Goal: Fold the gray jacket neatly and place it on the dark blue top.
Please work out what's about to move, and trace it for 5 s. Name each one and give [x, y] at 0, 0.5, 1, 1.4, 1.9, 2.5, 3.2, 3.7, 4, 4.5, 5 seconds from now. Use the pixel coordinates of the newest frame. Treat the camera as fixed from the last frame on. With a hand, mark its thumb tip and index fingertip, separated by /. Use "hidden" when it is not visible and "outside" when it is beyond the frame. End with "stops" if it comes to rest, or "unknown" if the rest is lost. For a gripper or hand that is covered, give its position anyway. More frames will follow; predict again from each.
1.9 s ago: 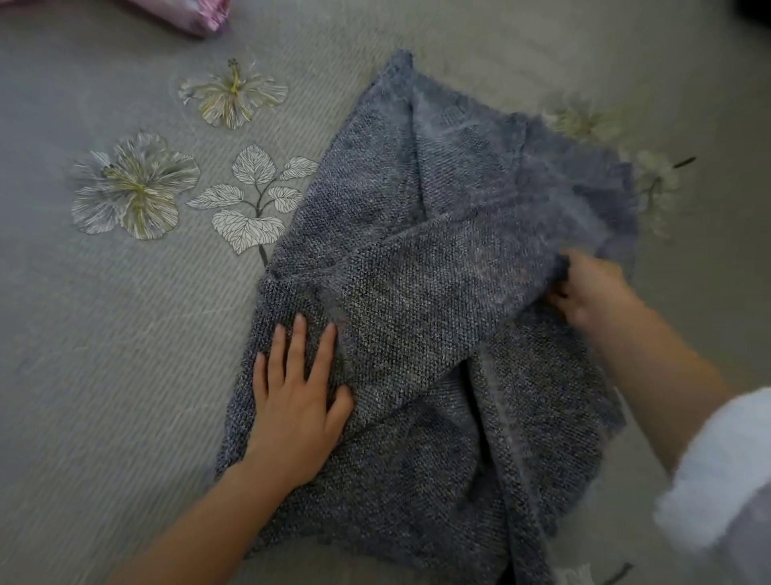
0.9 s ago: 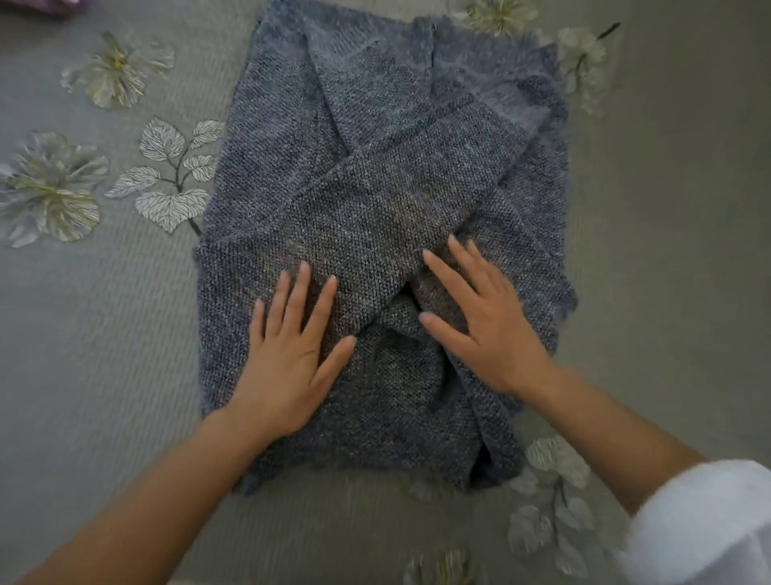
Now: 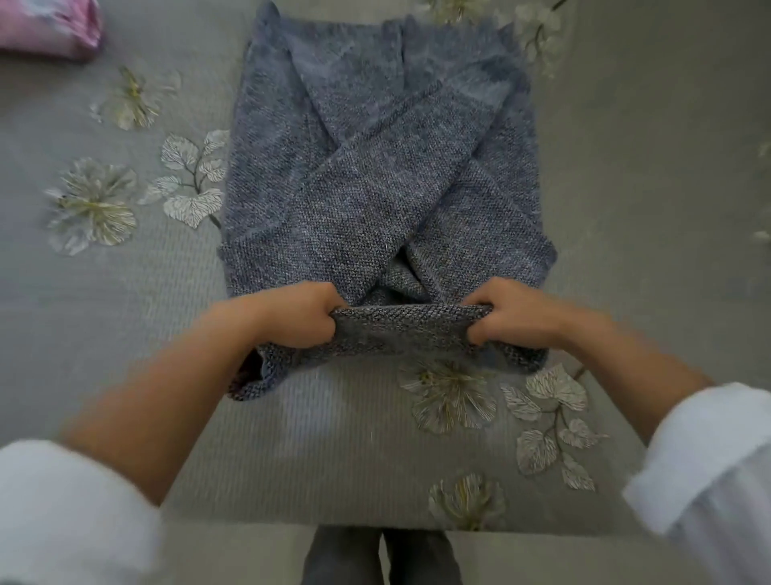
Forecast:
gray knit jacket: [385, 211] [395, 342] [394, 263] [393, 262] [391, 244] [393, 253] [656, 481] outside outside outside outside
left hand: [318, 324]/[327, 338] [299, 418]/[323, 435] [319, 131]/[317, 131] [341, 137]/[331, 106] [348, 208]/[337, 173] [255, 242]/[246, 252] [558, 380]/[534, 338] outside outside outside outside
right hand: [470, 340]/[475, 339] [518, 409]/[504, 413] [501, 152]/[512, 134] [468, 125]/[472, 128] [450, 198]/[446, 172] [513, 252]/[514, 259] outside outside unknown

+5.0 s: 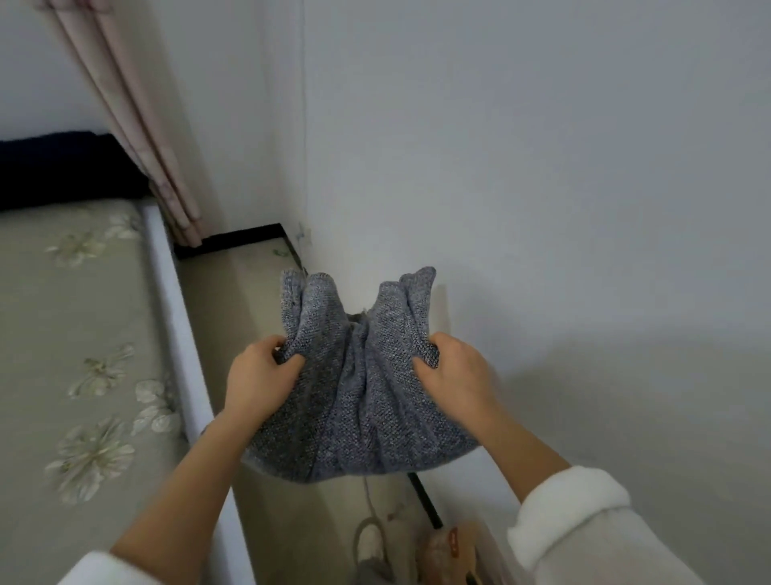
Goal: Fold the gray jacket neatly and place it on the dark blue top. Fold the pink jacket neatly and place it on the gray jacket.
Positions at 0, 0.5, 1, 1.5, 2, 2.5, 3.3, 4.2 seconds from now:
gray knit jacket: [358, 386] [281, 292] [151, 185] [84, 130] outside outside [32, 159] [32, 159]
left hand: [298, 353]/[294, 343] [216, 275]/[210, 276] [82, 166]/[81, 170] [4, 107]/[7, 115] outside outside outside outside
right hand: [414, 350]/[425, 347] [317, 245]/[322, 243] [182, 148]/[190, 150] [112, 96]/[122, 99] [24, 57]/[31, 59] [62, 98]/[74, 101] [49, 142]/[51, 133] [46, 156]/[35, 153]

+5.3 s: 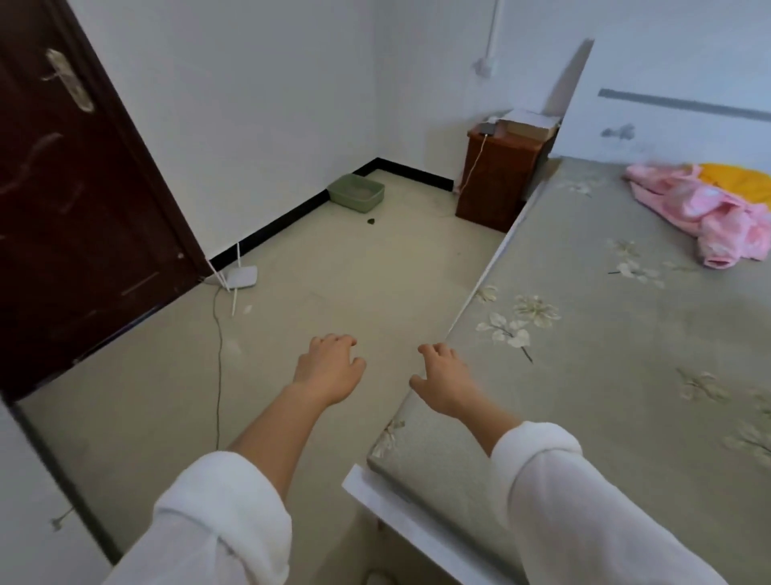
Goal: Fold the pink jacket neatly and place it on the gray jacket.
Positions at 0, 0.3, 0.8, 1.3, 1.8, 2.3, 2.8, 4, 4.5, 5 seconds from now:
pink hooded jacket with bunny print: [705, 211] [705, 211] [705, 211] [705, 211] [705, 211] [705, 211] [705, 211] [651, 194] [617, 188] [622, 188]
left hand: [359, 355]/[351, 338] [330, 272]/[330, 260] [355, 196]/[358, 192] [409, 151]/[415, 150] [513, 132]/[519, 133] [561, 125]/[569, 124] [601, 137]/[606, 139] [640, 170]/[649, 174] [603, 145]/[603, 154] [644, 141]/[636, 146]
right hand: [412, 374]/[421, 346] [373, 288]/[385, 271] [385, 216]/[400, 209] [435, 174]/[452, 172] [530, 146]/[547, 146] [575, 140]/[590, 143] [623, 152]/[638, 157] [631, 156]/[628, 159] [618, 179]/[612, 181] [669, 151]/[663, 154]

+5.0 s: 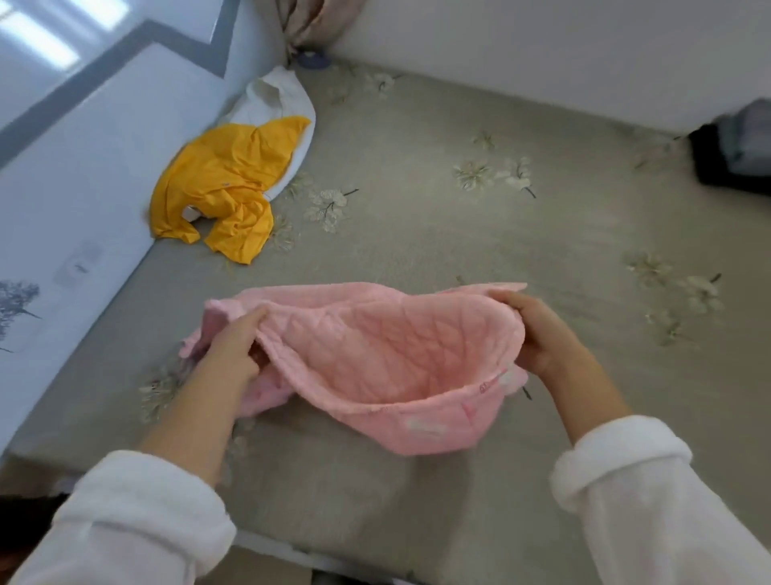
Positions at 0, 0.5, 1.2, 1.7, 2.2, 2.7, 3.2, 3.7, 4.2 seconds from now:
pink hooded jacket with bunny print: [367, 356] [448, 239] [409, 367] [408, 360] [408, 361] [405, 361] [405, 361] [405, 361] [404, 373]
left hand: [270, 304]/[273, 320] [315, 168]/[321, 162] [322, 353]/[320, 354] [363, 392]/[366, 379] [337, 324]/[327, 327] [353, 353]/[326, 330] [392, 386]/[383, 358] [369, 416]/[383, 397] [355, 470]/[369, 466]
right hand: [483, 299]/[462, 306] [626, 249]/[614, 228] [510, 412]/[508, 416] [448, 405]/[440, 402] [488, 372]/[498, 365] [482, 390]/[521, 383] [417, 387]/[430, 362] [456, 443]/[446, 406] [425, 486]/[427, 475]

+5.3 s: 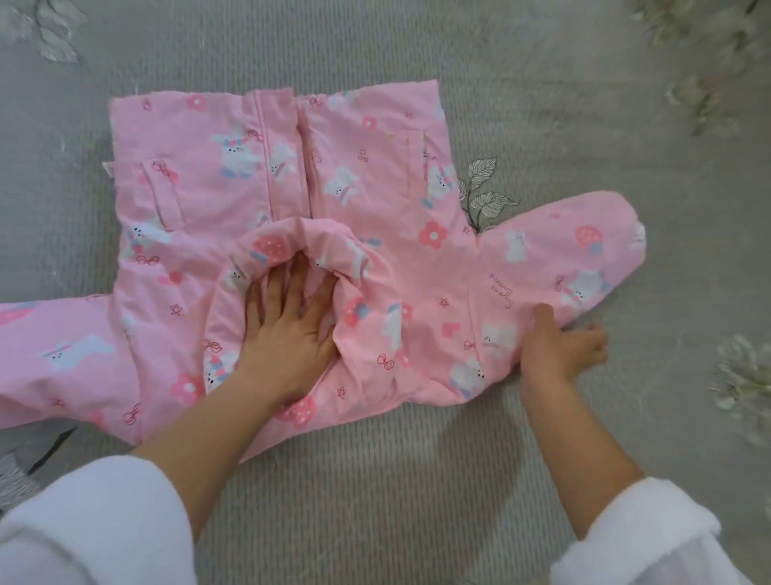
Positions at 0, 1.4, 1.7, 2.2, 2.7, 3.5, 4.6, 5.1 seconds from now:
pink hooded jacket with bunny print: [301, 259] [294, 265] [266, 275] [291, 264] [299, 265] [317, 299] [331, 317] [326, 328]
left hand: [338, 324]/[323, 277] outside/[34, 388] outside [295, 255]/[281, 198] [272, 254]/[262, 201] [177, 404]/[219, 388] [277, 264]/[283, 228] [201, 319]/[127, 310]
right hand: [536, 308]/[576, 325] [264, 299]/[299, 214] [261, 300]/[293, 214] [361, 271]/[361, 216] [391, 265]/[387, 236] [455, 350]/[431, 337] [405, 249]/[395, 227] [411, 271]/[479, 265]

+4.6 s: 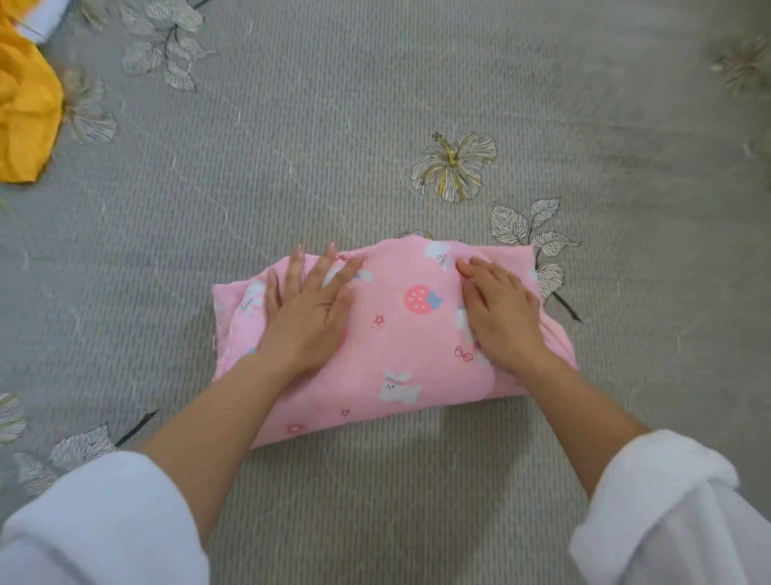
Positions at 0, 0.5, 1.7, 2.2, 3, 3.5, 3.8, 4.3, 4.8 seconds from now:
pink hooded jacket with bunny print: [392, 338] [386, 347] outside hidden hidden outside outside outside outside
left hand: [349, 284]/[356, 251] [274, 326]/[210, 310] outside outside outside outside outside outside outside
right hand: [466, 280]/[457, 258] [469, 301]/[532, 301] outside unknown

